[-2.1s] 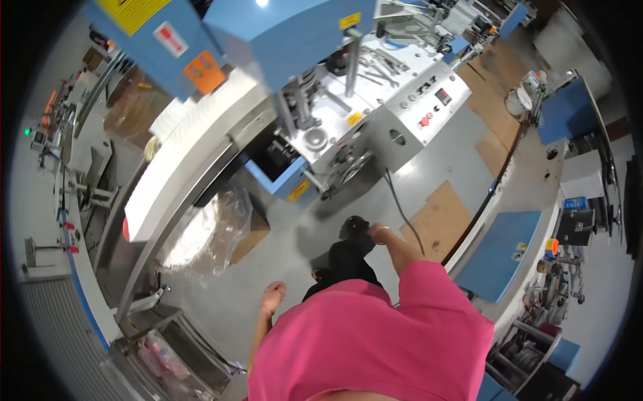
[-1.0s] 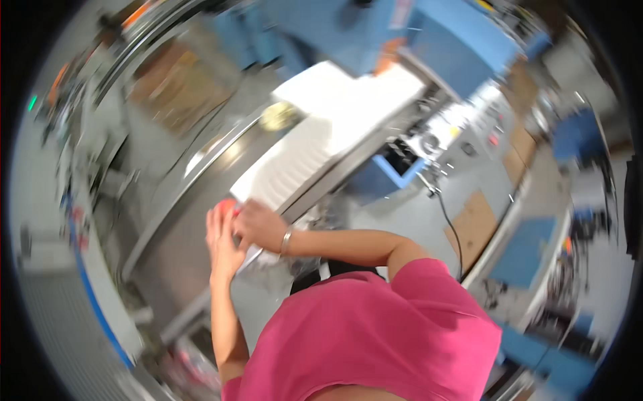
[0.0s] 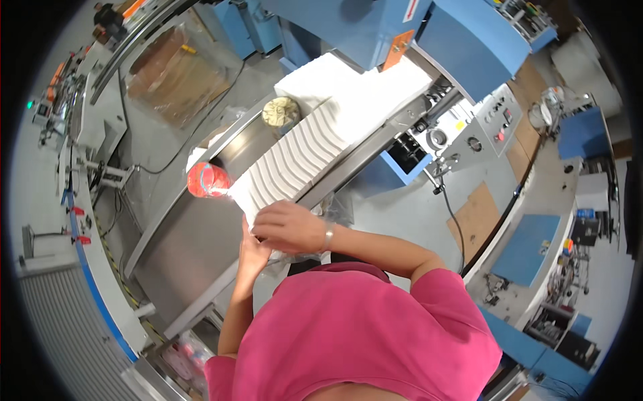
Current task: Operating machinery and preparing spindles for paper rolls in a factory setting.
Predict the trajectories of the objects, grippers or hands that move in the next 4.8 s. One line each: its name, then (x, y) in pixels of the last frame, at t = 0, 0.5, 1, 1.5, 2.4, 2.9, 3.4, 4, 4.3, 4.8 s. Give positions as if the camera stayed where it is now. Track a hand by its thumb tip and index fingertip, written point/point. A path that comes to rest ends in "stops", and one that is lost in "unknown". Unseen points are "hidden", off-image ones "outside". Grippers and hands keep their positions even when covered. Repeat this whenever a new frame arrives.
long stack of white folded napkins: (299, 157) (300, 152) (301, 152) (300, 153) (305, 152) (308, 147) (238, 204) (242, 194) (243, 190) (243, 183)
clear jar with red lid: (208, 180) (208, 180) (208, 180) (208, 180) (208, 180) (208, 180) (208, 180) (197, 182) (191, 168) (321, 125)
left hand: (274, 235)/(252, 210) (275, 217)/(239, 201) (271, 218)/(235, 204) (271, 218)/(236, 206) (246, 209)/(235, 205) (267, 197)/(242, 192) (202, 259)/(193, 250) (206, 247)/(191, 239) stops
right hand: (268, 243)/(257, 232) (392, 119)/(404, 102) (391, 121)/(393, 103) (391, 124)/(393, 106) (375, 110)/(387, 106) (357, 121)/(374, 94) (266, 189)/(281, 149) (197, 193)/(194, 155) (196, 181)/(191, 149) (309, 128)/(332, 107)

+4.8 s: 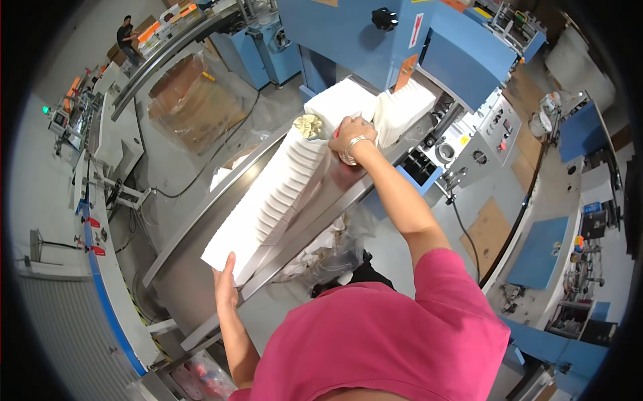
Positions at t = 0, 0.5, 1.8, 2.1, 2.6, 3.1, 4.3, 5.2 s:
long stack of white folded napkins: (269, 198) (268, 199) (259, 210) (232, 244) (222, 263) (197, 271) outside outside
clear jar with red lid: (343, 142) (359, 138) (372, 134) (372, 134) (372, 134) (372, 134) (372, 134) hidden
left hand: (232, 255)/(219, 251) (230, 256)/(219, 252) (230, 258)/(217, 254) (203, 284)/(199, 277) (190, 294)/(190, 291) (189, 302)/(178, 289) outside (158, 392)/(161, 385)
right hand: (333, 145)/(352, 127) (350, 147)/(367, 125) (290, 152)/(307, 145) (265, 198)/(286, 191) (256, 218)/(265, 203) (231, 233)/(226, 212) outside outside

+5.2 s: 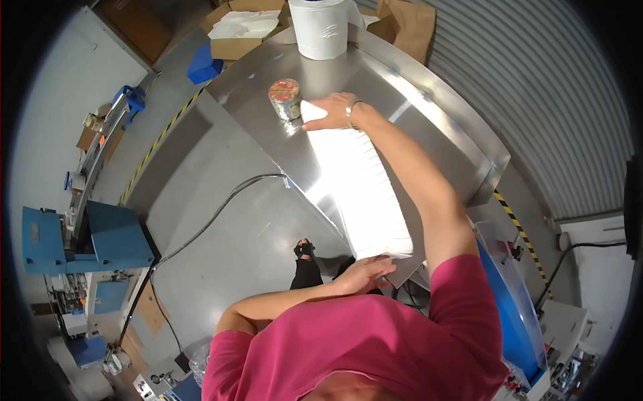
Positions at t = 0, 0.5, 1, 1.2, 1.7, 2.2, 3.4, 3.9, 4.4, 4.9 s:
long stack of white folded napkins: (357, 185) (351, 167) (364, 176) (361, 171) (361, 169) (362, 171) (353, 164) (353, 159) (352, 159) (349, 153)
white napkin bundle: hidden hidden hidden (464, 257) (451, 248) (457, 258) (546, 343) (546, 343) (546, 343) hidden
white napkin bundle: hidden hidden hidden hidden hidden hidden hidden (443, 246) (530, 335) (530, 335)
left hand: (390, 259)/(393, 257) (396, 253)/(400, 249) (399, 266)/(411, 245) (391, 242)/(405, 221) (388, 237)/(402, 232) (393, 225)/(398, 214) (384, 219)/(396, 213) (383, 210)/(392, 198) (381, 215)/(394, 208) (377, 204)/(388, 196)
right hand: (309, 128)/(316, 103) (388, 134)/(388, 114) (406, 239)/(420, 221) (405, 236)/(418, 219) (410, 243)/(421, 225) (464, 252)/(464, 256) (452, 249)/(466, 239) (437, 239)/(436, 237) (424, 236)/(437, 217) (468, 258)/(475, 260)

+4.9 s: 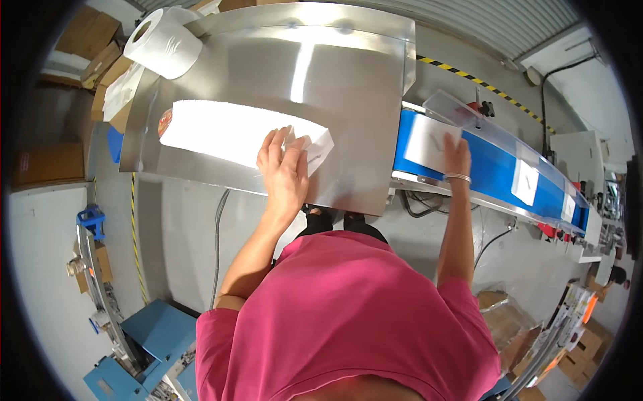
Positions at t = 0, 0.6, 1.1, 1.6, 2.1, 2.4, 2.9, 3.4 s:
long stack of white folded napkins: (244, 133) (238, 133) (238, 132) (233, 131) (230, 129) (232, 131) (230, 129) (225, 129)
white napkin bundle: (432, 143) (494, 168) (494, 168) (494, 168) (494, 168) (494, 168) hidden hidden
white napkin bundle: hidden (342, 161) (549, 194) (549, 194) (549, 194) (549, 194) (549, 194) hidden
white napkin bundle: hidden hidden hidden (397, 139) (538, 189) stops
white napkin bundle: hidden hidden hidden hidden (312, 143) (386, 143) (464, 152) (463, 151)
left hand: (301, 156)/(304, 142) (306, 157)/(299, 144) (292, 157)/(297, 141) (282, 150)/(282, 134) (293, 156)/(295, 143) (274, 148)/(271, 132) (272, 149)/(275, 134) (278, 148)/(269, 136)
right hand: (440, 140)/(450, 138) (346, 156)/(344, 137) (410, 133)/(426, 110) (409, 139)/(419, 134) (318, 151)/(312, 128) (401, 132)/(407, 134) (463, 138)/(489, 134) (317, 152)/(319, 138)

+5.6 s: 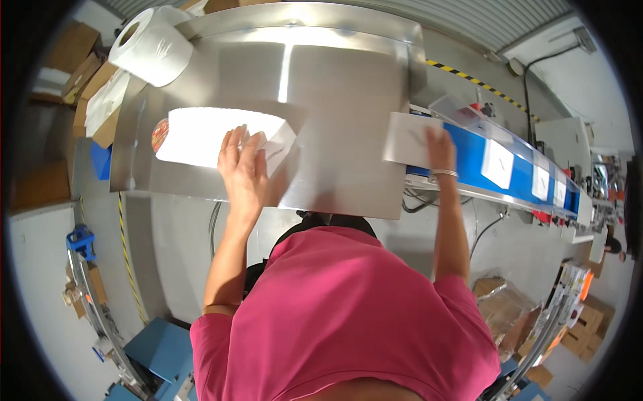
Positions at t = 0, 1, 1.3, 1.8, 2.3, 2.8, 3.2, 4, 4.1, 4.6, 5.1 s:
long stack of white folded napkins: (223, 137) (218, 138) (217, 138) (206, 137) (211, 136) (203, 136) (206, 136) (205, 134) (202, 138) stops
white napkin bundle: (412, 140) (520, 173) (520, 173) (520, 173) (520, 173) hidden hidden hidden hidden hidden hidden
white napkin bundle: hidden (401, 138) (518, 173) (518, 173) (518, 173) (518, 173) (518, 173) hidden hidden hidden hidden
white napkin bundle: hidden hidden hidden (279, 145) (486, 155) (486, 155) (486, 155) (486, 155) (486, 155) hidden hidden
white napkin bundle: hidden hidden hidden hidden hidden (284, 141) (432, 136) (521, 171) stops
white napkin bundle: hidden hidden hidden hidden hidden hidden hidden (389, 135) (421, 137) (482, 156) (482, 156)
white napkin bundle: hidden hidden hidden hidden hidden hidden hidden hidden hidden (251, 134) (392, 136)
left hand: (257, 154)/(259, 137) (250, 147)/(251, 130) (254, 152)/(257, 135) (245, 144)/(238, 126) (245, 149)/(248, 133) (239, 143)/(232, 123) (236, 148)/(236, 129) (221, 145)/(218, 128) (223, 144)/(221, 127) (232, 147)/(233, 133) (212, 144)/(210, 129)
right hand: (426, 145)/(428, 133) (415, 141)/(426, 131) (405, 124)/(419, 108) (317, 130)/(317, 128) (408, 124)/(420, 106) (308, 131)/(310, 126) (437, 128)/(451, 125) (400, 124)/(408, 121) (432, 128)/(444, 126) (266, 135)/(260, 113) (404, 124)/(412, 129)

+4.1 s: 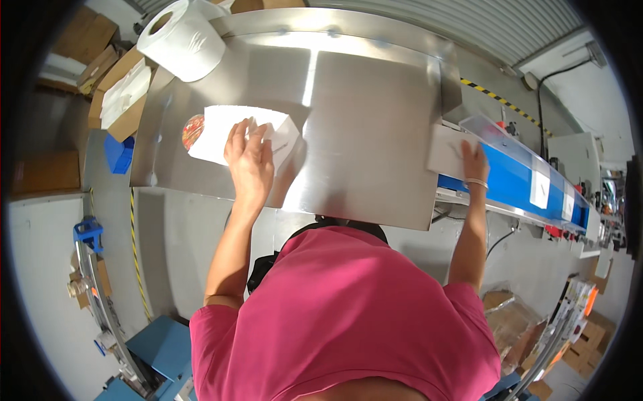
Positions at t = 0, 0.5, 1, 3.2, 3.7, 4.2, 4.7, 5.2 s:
long stack of white folded napkins: (242, 136) (237, 135) (238, 135) (228, 131) (234, 130) (221, 126) (232, 129) (219, 125)
white napkin bundle: (452, 152) (509, 174) (509, 174) hidden hidden hidden hidden hidden
white napkin bundle: hidden (291, 137) (422, 150) hidden hidden hidden hidden hidden
white napkin bundle: hidden hidden hidden (306, 145) (467, 159) (517, 177) stops
white napkin bundle: hidden hidden hidden hidden hidden (265, 140) (448, 152) (495, 168)
left hand: (263, 145)/(263, 128) (273, 149)/(276, 135) (252, 144)/(251, 128) (238, 134)/(232, 120) (240, 140)/(239, 124) (242, 132)/(227, 117) (228, 138)/(227, 124) (235, 144)/(237, 129)
right hand: (459, 144)/(470, 142) (307, 139)/(301, 117) (435, 139)/(441, 144) (316, 131)/(322, 124) (454, 131)/(470, 123) (270, 135)/(276, 122) (457, 148)/(471, 143) (267, 134)/(257, 113)

